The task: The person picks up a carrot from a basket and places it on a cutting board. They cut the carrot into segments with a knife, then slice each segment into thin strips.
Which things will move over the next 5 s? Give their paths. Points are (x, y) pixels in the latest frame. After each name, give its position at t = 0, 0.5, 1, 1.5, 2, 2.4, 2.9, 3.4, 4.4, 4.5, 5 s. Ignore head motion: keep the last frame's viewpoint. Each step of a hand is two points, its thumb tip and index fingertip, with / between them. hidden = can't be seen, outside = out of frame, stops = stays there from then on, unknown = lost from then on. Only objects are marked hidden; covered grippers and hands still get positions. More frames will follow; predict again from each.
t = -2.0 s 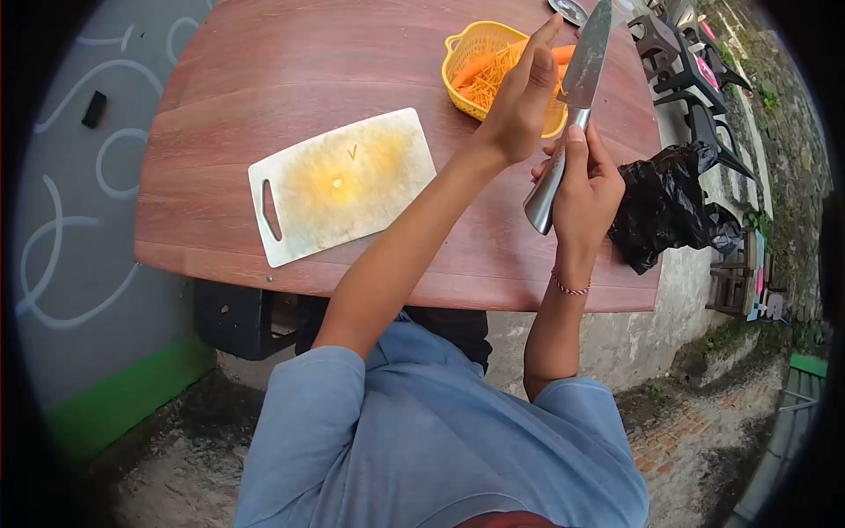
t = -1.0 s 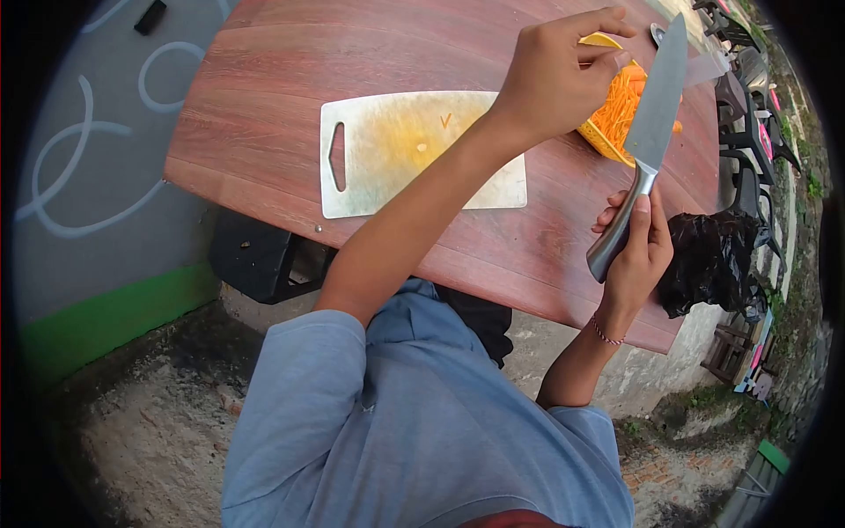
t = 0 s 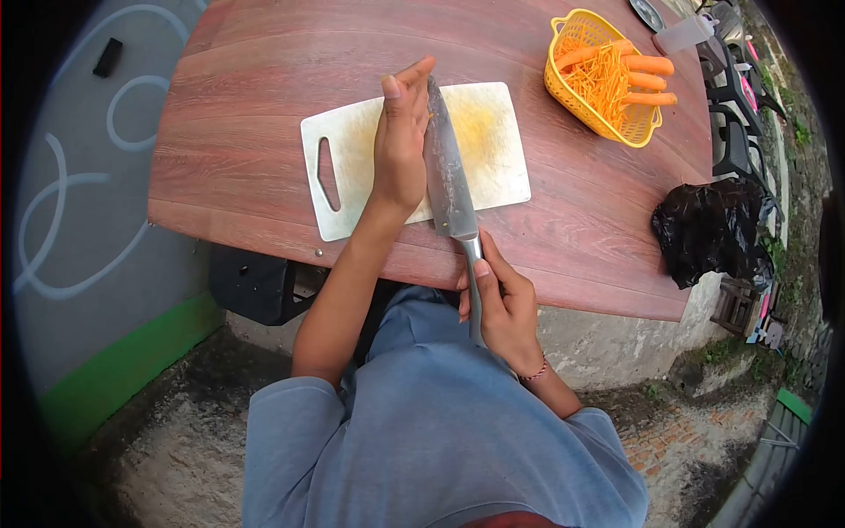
steel chef's knife: (457, 209) (665, 182) (654, 180) (648, 184) (647, 189) (653, 185) (646, 182) (644, 182) (545, 155) (525, 163) (467, 155)
long peeled carrot: (590, 53) (590, 53) (590, 53) (607, 54) (676, 49) (661, 57) (622, 57) (682, 49) (422, 141) stops
right hand: (475, 264)/(473, 227) (655, 241)/(668, 205) (630, 243)/(655, 223) (620, 252)/(647, 229) (622, 255)/(648, 234) (625, 252)/(651, 229) (622, 250)/(645, 230) (623, 249)/(645, 230) (555, 240)/(568, 204) (541, 240)/(552, 202) (500, 235)/(503, 193)

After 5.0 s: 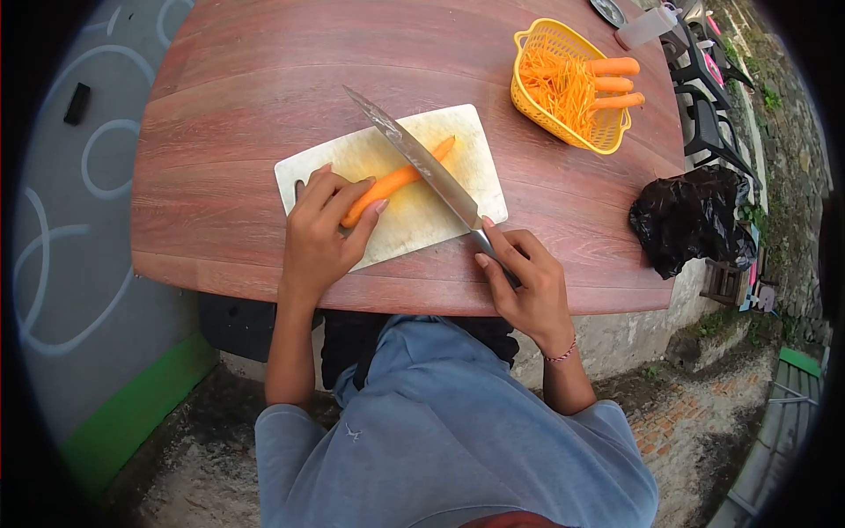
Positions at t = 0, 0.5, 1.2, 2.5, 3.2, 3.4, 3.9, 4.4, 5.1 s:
steel chef's knife: (442, 185) (442, 187) (440, 182) (426, 198) (420, 189) (419, 186) (439, 174) (455, 181) (458, 181)
right hand: (482, 259)/(481, 218) (483, 266)/(482, 223) (462, 263)/(467, 224) (468, 273)/(464, 237) (466, 271)/(463, 230) (457, 273)/(455, 232) (483, 262)/(481, 221) (502, 223)/(475, 205) (501, 220)/(475, 204)

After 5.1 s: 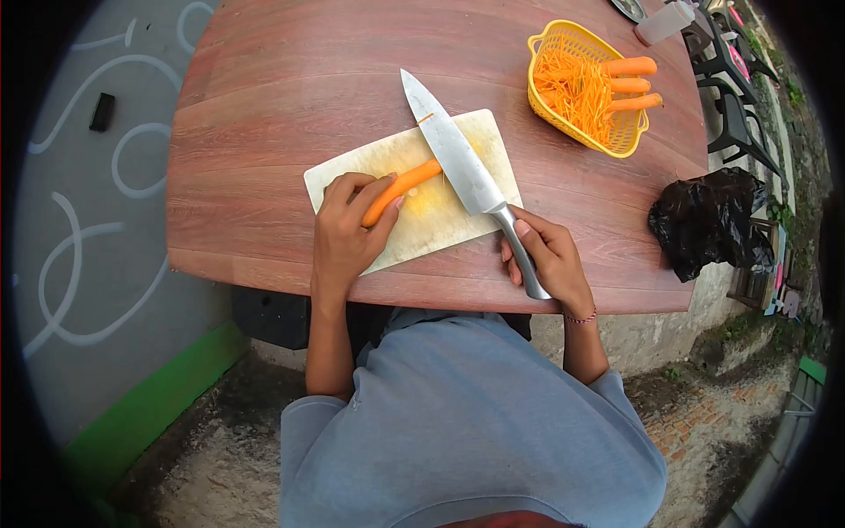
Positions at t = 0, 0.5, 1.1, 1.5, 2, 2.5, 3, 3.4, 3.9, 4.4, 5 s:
steel chef's knife: (477, 185) (472, 187) (491, 183) (500, 178) (505, 174) (506, 175) (504, 178) (514, 196) (513, 200) (498, 171) (488, 193)
long peeled carrot: (409, 181) (406, 183) (424, 171) (424, 171) (424, 171) (424, 171) (424, 171) (424, 171) (424, 171) (424, 171) (411, 184)
left hand: (396, 201)/(390, 178) (396, 202)/(390, 178) (418, 188)/(415, 155) (435, 170)/(430, 151) (442, 161)/(424, 152) (448, 162)/(440, 155) (513, 117)/(516, 106) (778, 219)/(785, 217) (784, 232)/(789, 229) (471, 163)/(470, 148) (454, 171)/(454, 167)
right hand: (516, 222)/(493, 206) (516, 220)/(491, 211) (531, 226)/(509, 207) (536, 226)/(513, 204) (539, 223)/(518, 200) (540, 221)/(517, 200) (537, 222)/(514, 200) (536, 223)/(513, 199) (536, 229)/(513, 208) (516, 245)/(515, 202) (512, 271)/(521, 225)

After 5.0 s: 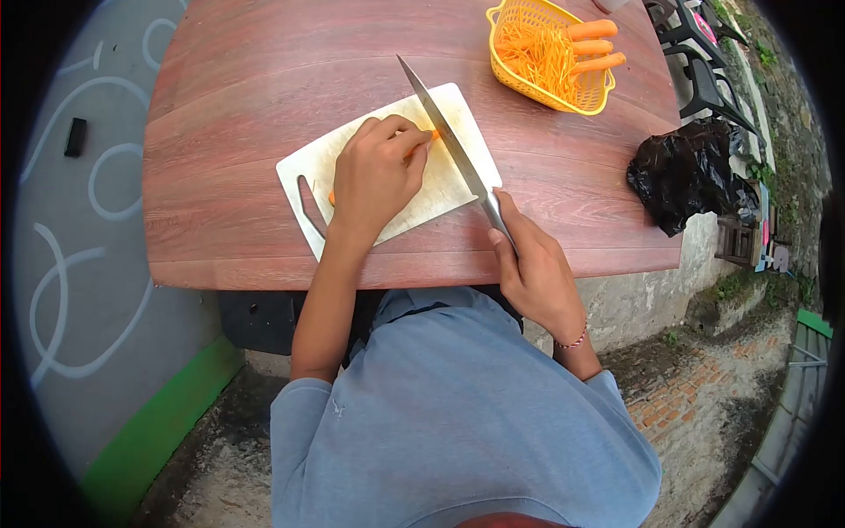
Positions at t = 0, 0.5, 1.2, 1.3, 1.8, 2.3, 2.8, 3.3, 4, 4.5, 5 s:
steel chef's knife: (461, 160) (442, 133) (453, 144) (454, 145) (442, 159) (422, 125) (496, 105) (525, 150) (520, 153) (528, 147) (531, 149)
long peeled carrot: (383, 161) (380, 138) (377, 149) (378, 147) (372, 152) (379, 158) (370, 152) (370, 165) (356, 172) stops
left hand: (424, 144)/(424, 139) (395, 135)/(392, 117) (386, 154)/(381, 124) (392, 150)/(392, 125) (391, 149)/(396, 132) (399, 156)/(404, 136) (391, 159)/(389, 139) (405, 164)/(403, 145) (435, 145)/(428, 134) (467, 135)/(462, 131) (496, 118)/(494, 110)
right hand: (494, 235)/(498, 188) (463, 202)/(469, 159) (478, 211)/(482, 168) (481, 216)/(486, 171) (474, 243)/(480, 192) (442, 191)/(448, 145) (516, 190)/(525, 171) (539, 218)/(544, 205) (537, 218)/(539, 207) (542, 219)/(540, 208) (548, 218)/(540, 204)

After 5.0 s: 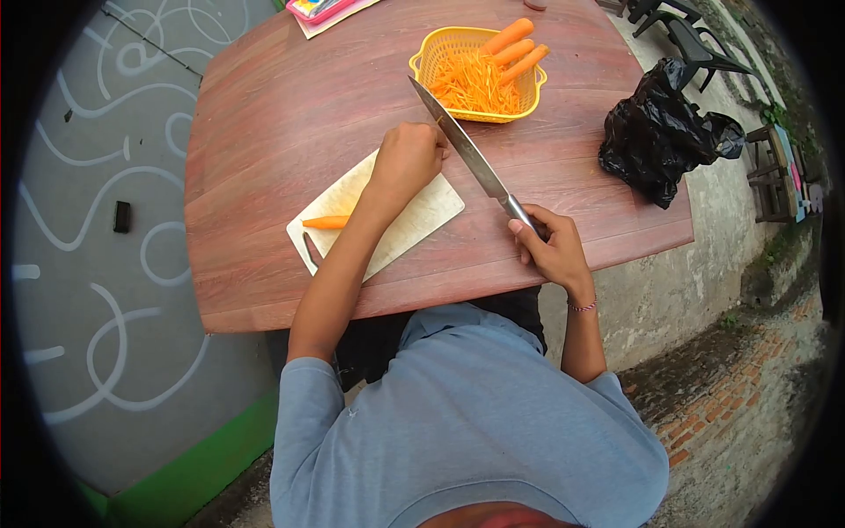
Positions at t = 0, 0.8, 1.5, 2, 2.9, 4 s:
steel chef's knife: (479, 166) (495, 164) (493, 169) (508, 177) (506, 168) (536, 155)
left hand: (445, 149)/(443, 143) (442, 153)/(440, 146) (572, 126)/(573, 110) (699, 96)/(702, 86) (483, 98)/(467, 103) (442, 43)/(436, 35)
right hand: (509, 225)/(506, 214) (521, 224)/(511, 209) (519, 224)/(509, 205) (523, 223)/(514, 201) (538, 224)/(519, 203) (547, 209)/(537, 186)

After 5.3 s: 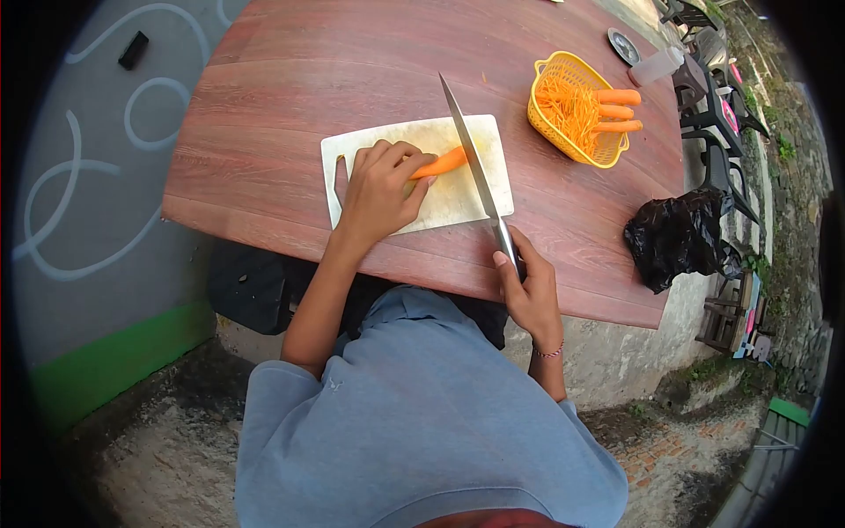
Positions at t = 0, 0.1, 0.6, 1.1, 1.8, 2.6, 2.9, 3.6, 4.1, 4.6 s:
steel chef's knife: (481, 181) (483, 180) (512, 180) (506, 188) (470, 194) (464, 178) (451, 181) (434, 184) (432, 172) (418, 173)
long peeled carrot: (422, 169) (417, 168) (404, 149) (426, 164) (432, 166) (442, 161) (428, 167) (423, 166) (418, 166) (402, 168)
left hand: (430, 181)/(431, 162) (428, 179)/(426, 158) (410, 171)/(396, 130) (435, 165)/(433, 153) (438, 174)/(443, 160) (421, 176)/(422, 162) (418, 179)/(421, 162) (421, 179)/(419, 163) (392, 182)/(394, 162) (387, 183)/(388, 163)
right hand: (498, 256)/(503, 228) (498, 254)/(503, 227) (517, 253)/(524, 228) (513, 259)/(519, 230) (485, 272)/(494, 228) (470, 249)/(484, 203) (464, 257)/(476, 207) (441, 279)/(455, 222) (439, 253)/(452, 206) (432, 251)/(442, 200)

